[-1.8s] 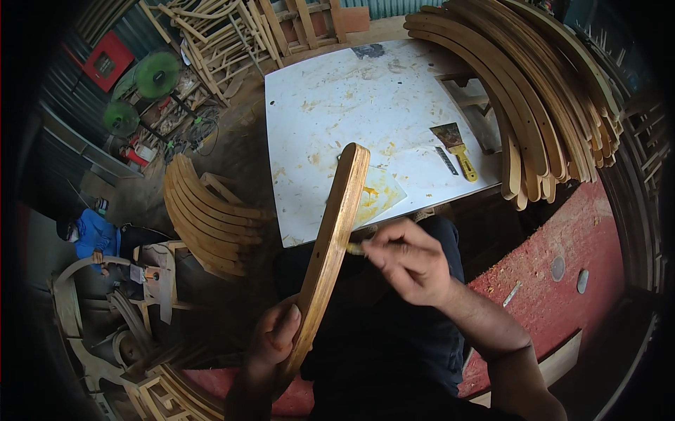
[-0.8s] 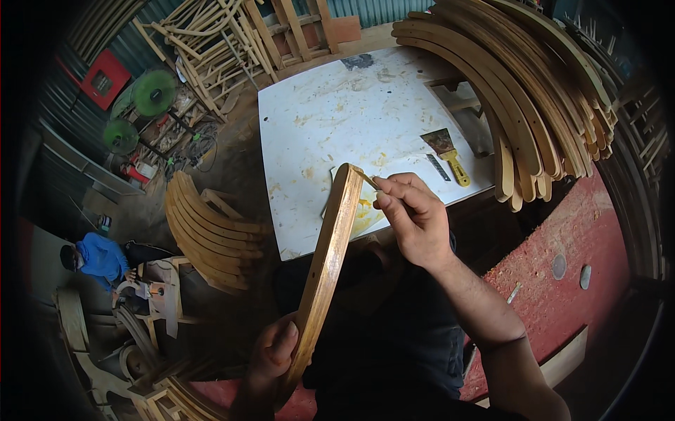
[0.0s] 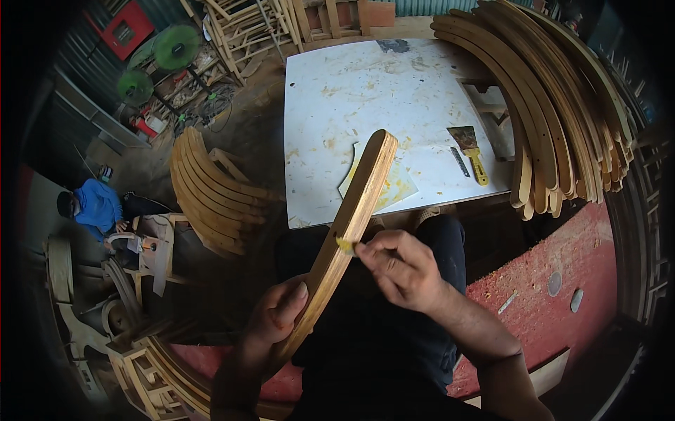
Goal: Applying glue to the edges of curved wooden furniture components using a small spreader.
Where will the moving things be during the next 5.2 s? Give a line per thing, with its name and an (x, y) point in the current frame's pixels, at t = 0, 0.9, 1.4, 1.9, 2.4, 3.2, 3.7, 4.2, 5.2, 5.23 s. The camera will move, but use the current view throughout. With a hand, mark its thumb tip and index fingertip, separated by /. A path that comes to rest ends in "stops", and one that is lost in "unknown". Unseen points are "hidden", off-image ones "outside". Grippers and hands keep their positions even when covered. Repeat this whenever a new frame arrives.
curved wooden furniture piece: (330, 268) (329, 273) (328, 266) (332, 263) (332, 264) (383, 277) (372, 171) (349, 172) (341, 176) (341, 177)
small glue spreader blade: (348, 247) (365, 198) (338, 288) (403, 157) (414, 171) (441, 238) (460, 298) (437, 246) (389, 182) (389, 182)
left hand: (302, 285)/(324, 279) (305, 289)/(328, 283) (300, 285)/(322, 279) (298, 290)/(318, 294) (300, 293)/(318, 298) (358, 289)/(371, 253) (370, 185)/(362, 164) (347, 206)/(371, 223) (320, 235)/(340, 238) (320, 234)/(341, 238)
right hand: (374, 256)/(360, 245) (393, 216)/(374, 203) (361, 288)/(352, 281) (412, 181)/(408, 162) (425, 177)/(416, 169) (584, 198)/(537, 153) (416, 296)/(445, 245) (431, 260)/(431, 249) (404, 194)/(399, 187) (403, 191)/(399, 186)

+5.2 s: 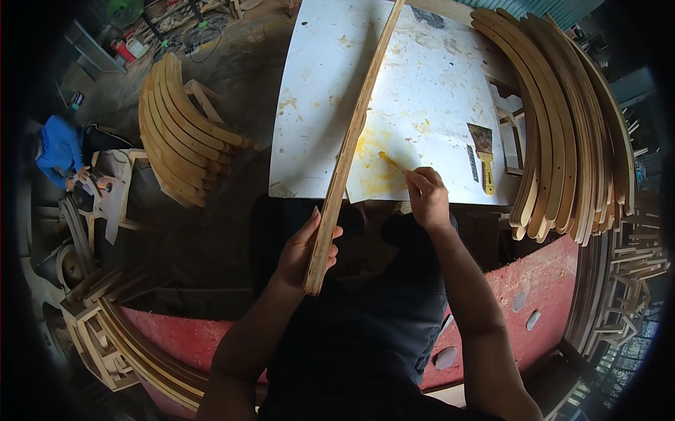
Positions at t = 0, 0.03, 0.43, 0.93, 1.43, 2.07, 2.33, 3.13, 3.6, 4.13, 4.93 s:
curved wooden furniture piece: (348, 147) (348, 148) (345, 152) (346, 166) (350, 177) (353, 182) (353, 182) (355, 176) (358, 163) (382, 150) (387, 153)
small glue spreader blade: (397, 165) (396, 165) (391, 167) (366, 264) (355, 262) (353, 274) (353, 280) (362, 261) (385, 290) (419, 289) (409, 285)
left hand: (308, 213)/(333, 222) (308, 212)/(334, 222) (309, 209)/(333, 220) (324, 207)/(347, 218) (333, 207)/(353, 211) (334, 209)/(355, 212) (335, 209)/(356, 214) (338, 206)/(360, 213) (340, 199)/(362, 208) (370, 176)/(396, 184) (377, 173)/(402, 180)
right hand: (409, 182)/(407, 174) (409, 179)/(406, 172) (403, 186)/(398, 178) (372, 267)/(365, 255) (365, 273)/(358, 262) (361, 291)/(358, 277) (361, 298)/(357, 284) (379, 269)/(368, 258) (396, 303)/(385, 293) (429, 307)/(426, 292) (418, 300)/(417, 295)

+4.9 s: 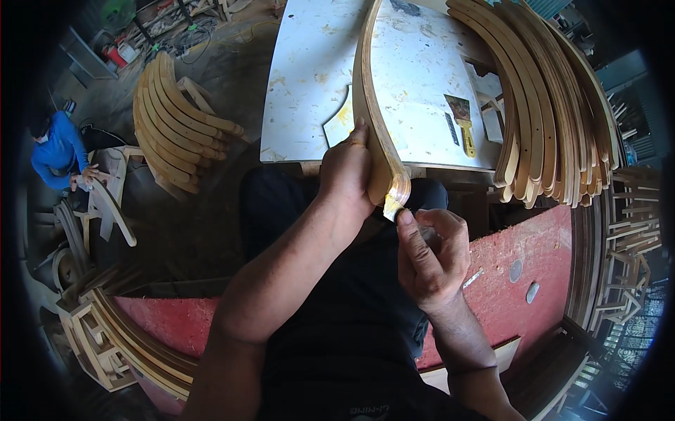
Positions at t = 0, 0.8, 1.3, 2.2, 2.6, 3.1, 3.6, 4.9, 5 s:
curved wooden furniture piece: (365, 103) (360, 103) (357, 104) (329, 169) (329, 173) stops
small glue spreader blade: (392, 208) (384, 225) (380, 235) (341, 246) (329, 252) (328, 268) (343, 264) (322, 277) (322, 289)
left hand: (356, 119)/(381, 129) (355, 125)/(379, 135) (340, 133)/(364, 152) (304, 220)/(327, 234) stops
right hand: (404, 230)/(400, 211) (406, 238)/(397, 225) (391, 250)/(386, 238) (358, 259)/(345, 244) (351, 274)/(338, 254) (357, 287)/(337, 268) (351, 258)/(346, 258) (346, 287)/(329, 273) (345, 292)/(331, 279)

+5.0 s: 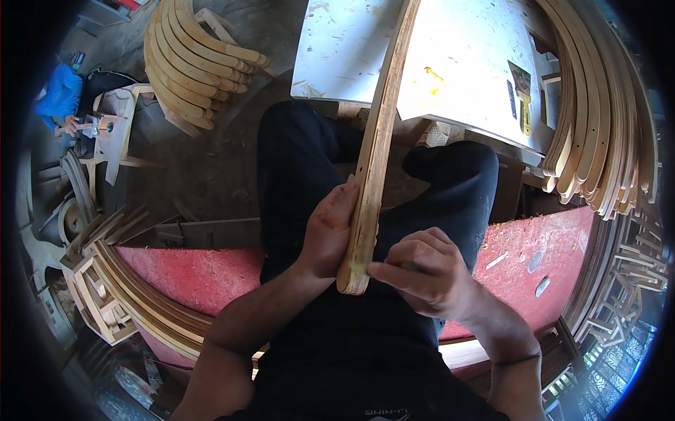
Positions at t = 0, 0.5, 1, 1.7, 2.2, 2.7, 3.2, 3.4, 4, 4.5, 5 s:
curved wooden furniture piece: (379, 124) (375, 110) (373, 100) (379, 84) (384, 71) (395, 58) (397, 49) (395, 53) (374, 105) (376, 108) (375, 112)
small glue spreader blade: (361, 268) (368, 269) (460, 95) (443, 107) (435, 104) (434, 80) (425, 100) (431, 131) (373, 190) (361, 202) (357, 225)
left hand: (345, 180)/(375, 197) (347, 197)/(360, 197) (323, 184)/(348, 194) (332, 147)/(361, 161) (343, 124)/(373, 140) (365, 85)/(388, 99) (366, 78)/(388, 93) (358, 94)/(385, 111) (337, 177)/(365, 188) stops
right hand: (386, 273)/(375, 260) (388, 275)/(375, 264) (465, 104)/(464, 97) (449, 116)/(447, 110) (445, 107)/(442, 105) (436, 94)/(433, 89) (429, 103)/(425, 97) (432, 126)/(425, 123) (387, 205)/(378, 188) (380, 222)/(369, 206) (383, 250)/(370, 227)

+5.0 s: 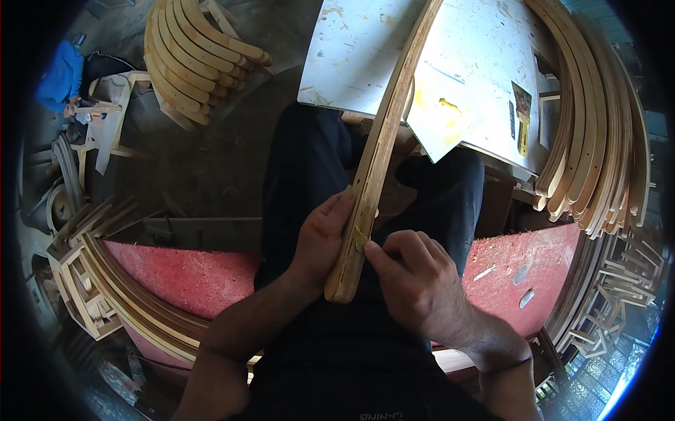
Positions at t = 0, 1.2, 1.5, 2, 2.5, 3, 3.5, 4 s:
small glue spreader blade: (361, 241) (364, 211) (354, 243) (353, 250) (367, 214) (372, 180) (363, 202) (382, 203)
right hand: (385, 266)/(374, 244) (385, 230)/(375, 213) (380, 250)/(364, 243) (375, 257)/(361, 251) (384, 230)/(370, 220) (390, 196)/(380, 182) (390, 221)/(378, 201) (390, 200)/(381, 192)

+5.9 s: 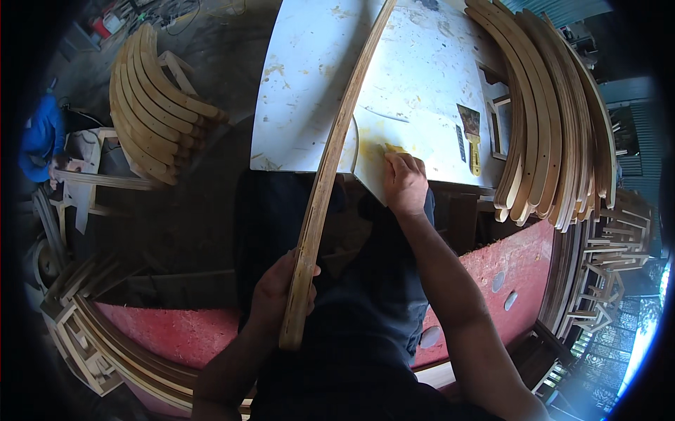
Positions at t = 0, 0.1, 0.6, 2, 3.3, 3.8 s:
curved wooden furniture piece: (329, 160) (331, 155) (331, 153) (302, 207) stops
small glue spreader blade: (391, 152) (385, 153) (379, 188) (304, 235) (293, 259) (293, 221)
left hand: (293, 254)/(313, 256) (291, 252)/(312, 256) (300, 265)/(304, 241) (269, 262)/(292, 274) stops
right hand: (392, 161)/(391, 155) (390, 163)/(390, 156) (383, 187)/(378, 189) (317, 248)/(311, 234) (305, 276)/(299, 263) (314, 231)/(300, 223)

